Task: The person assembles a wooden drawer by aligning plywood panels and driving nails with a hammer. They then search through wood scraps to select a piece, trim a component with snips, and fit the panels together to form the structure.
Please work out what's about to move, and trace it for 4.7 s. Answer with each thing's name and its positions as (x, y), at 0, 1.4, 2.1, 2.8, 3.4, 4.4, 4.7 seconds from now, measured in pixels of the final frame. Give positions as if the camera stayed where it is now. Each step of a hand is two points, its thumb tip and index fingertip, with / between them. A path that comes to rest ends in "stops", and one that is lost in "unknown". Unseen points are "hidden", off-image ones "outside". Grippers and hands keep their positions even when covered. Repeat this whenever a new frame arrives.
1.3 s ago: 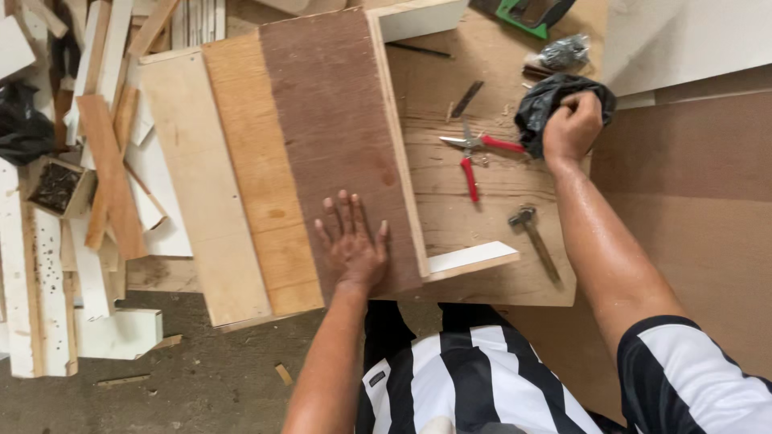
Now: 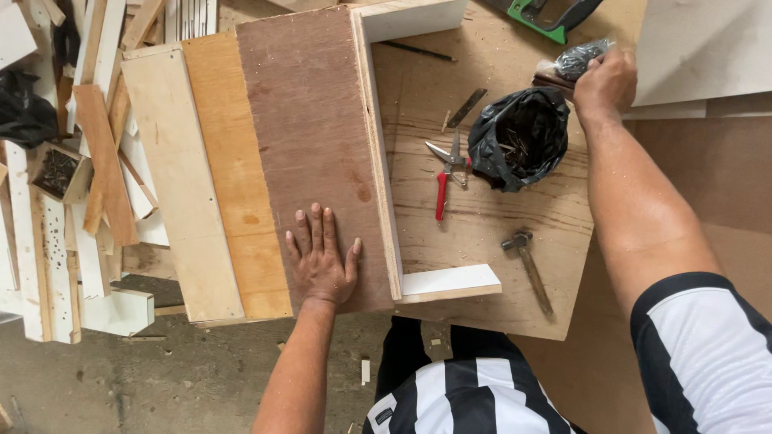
small metal nail: hidden (521, 196) (434, 287) (404, 303) hidden hidden hidden
left hand: (356, 243)/(324, 211) (360, 244)/(359, 214) (355, 307)/(386, 255) (358, 312)/(383, 257) (336, 280)/(327, 250) (251, 27)/(244, 3) (255, 24)/(254, 17)
right hand: (594, 62)/(598, 63) (543, 177)/(543, 181) (434, 291)/(436, 283) (407, 303)/(412, 301) (337, 211)/(335, 207) (259, 185)/(259, 176) (252, 183)/(254, 171)

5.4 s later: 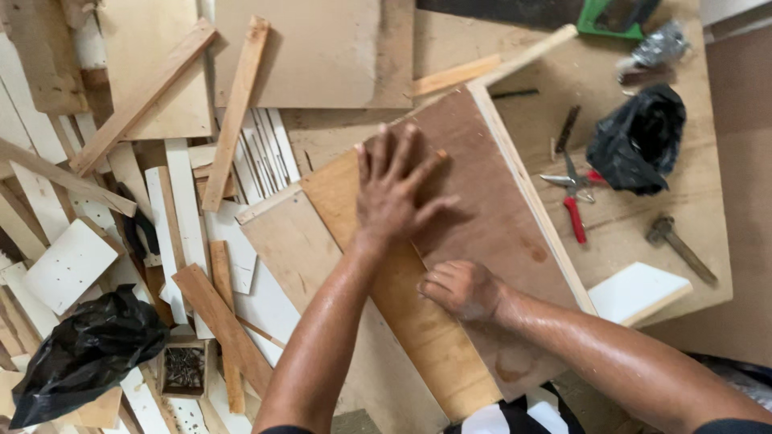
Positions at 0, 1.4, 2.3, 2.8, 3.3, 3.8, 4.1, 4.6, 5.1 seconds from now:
hammer with wooden handle: (680, 250) (680, 250) (680, 250) (680, 250) (680, 250) (668, 247) (690, 358) (650, 406) (644, 404)
small metal nail: hidden (605, 349) (589, 346) (595, 352) (604, 356) stops
left hand: (448, 195)/(438, 150) (564, 363)/(599, 295) (568, 368)/(593, 294) (567, 364)/(594, 293) (565, 366)/(592, 297) (566, 367)/(590, 297) (559, 362)/(589, 295) (558, 364)/(595, 294) (560, 365)/(597, 295)
right hand: (428, 297)/(426, 290) (608, 346)/(607, 342) (593, 345)/(592, 346) (596, 350)/(603, 351) (661, 307)/(664, 304) (670, 263)/(685, 262) (674, 378)/(676, 369) (633, 425)/(632, 419) (636, 428)/(629, 414)

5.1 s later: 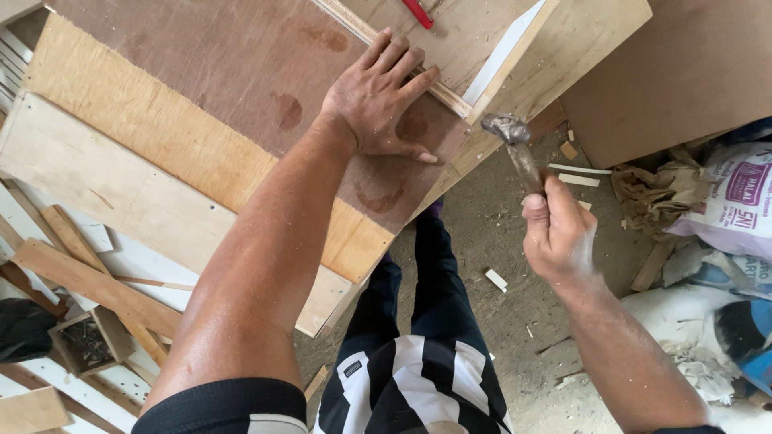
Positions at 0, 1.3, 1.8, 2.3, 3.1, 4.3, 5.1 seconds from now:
hammer with wooden handle: (525, 163) (512, 172) (506, 165) (489, 155) (512, 166) (535, 70) (535, 70)
right hand: (529, 195)/(526, 188) (515, 205)/(522, 187) (522, 203)/(524, 187) (505, 200)/(511, 181) (515, 195)/(517, 177) outside outside

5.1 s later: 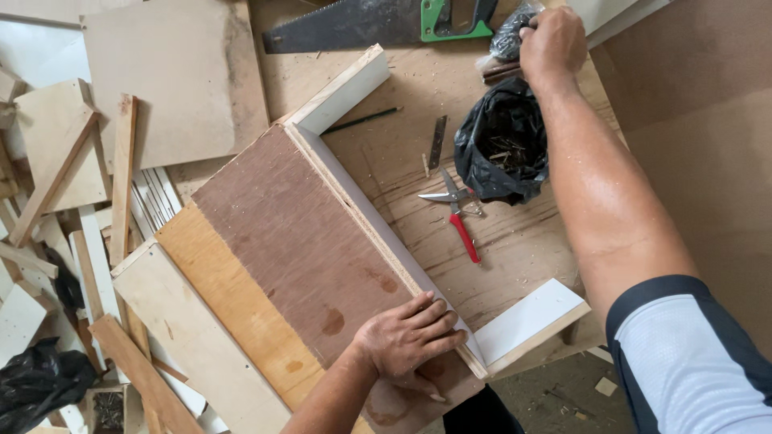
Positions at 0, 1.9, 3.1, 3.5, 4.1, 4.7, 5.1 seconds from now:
small metal nail: hidden hidden (459, 415) (464, 417) outside outside (425, 433)
left hand: (437, 401)/(462, 328) (446, 395)/(462, 320) (439, 350)/(429, 317) (414, 375)/(420, 345) (418, 382)/(437, 364) stops
right hand: (523, 30)/(531, 26) (613, 196)/(608, 200) (463, 431)/(463, 418) (467, 429)/(471, 421) (437, 426)/(439, 430) (438, 424)/(441, 429) (429, 421)/(435, 428)

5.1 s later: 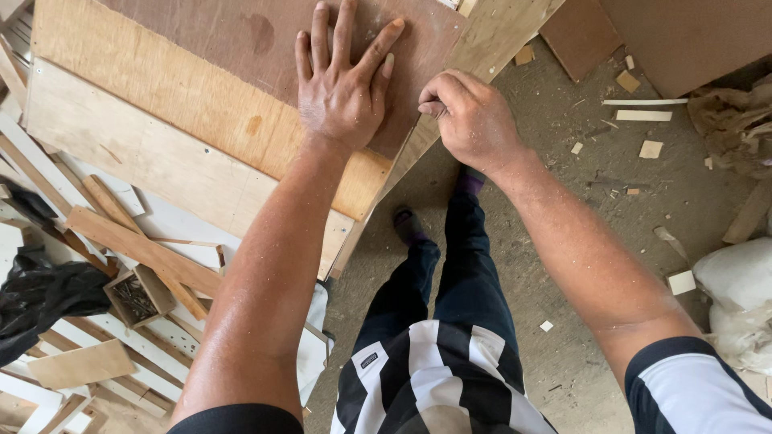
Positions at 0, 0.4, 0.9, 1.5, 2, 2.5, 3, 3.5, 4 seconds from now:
small metal nail: (419, 106) (417, 109) (414, 110) (398, 135) stops
right hand: (422, 101)/(431, 104) (421, 103)/(429, 105) (416, 104)/(426, 105) (398, 128)/(411, 131) (395, 127)/(408, 127) (395, 141)/(404, 131) outside outside outside

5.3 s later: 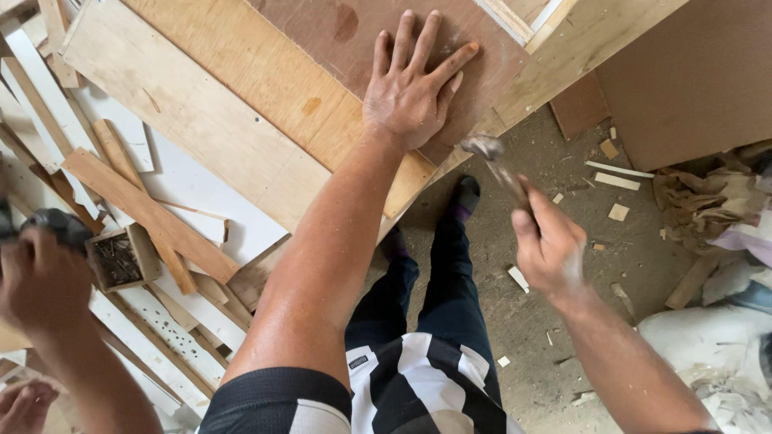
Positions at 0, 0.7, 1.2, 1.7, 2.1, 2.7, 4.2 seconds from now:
hammer with wooden handle: (508, 181) (514, 185) (498, 168) (521, 183) (515, 190) (482, 178) outside
left hand: (462, 78)/(475, 46) (465, 78)/(479, 46) (462, 68)/(479, 34) (461, 81)/(477, 48) (464, 80)/(480, 47) (463, 79)/(477, 47) (459, 78)/(450, 37)
right hand: (521, 215)/(527, 187) (520, 219)/(529, 190) (512, 210)/(522, 185) (530, 215)/(541, 189) (525, 223)/(528, 197) (504, 208)/(513, 182) outside

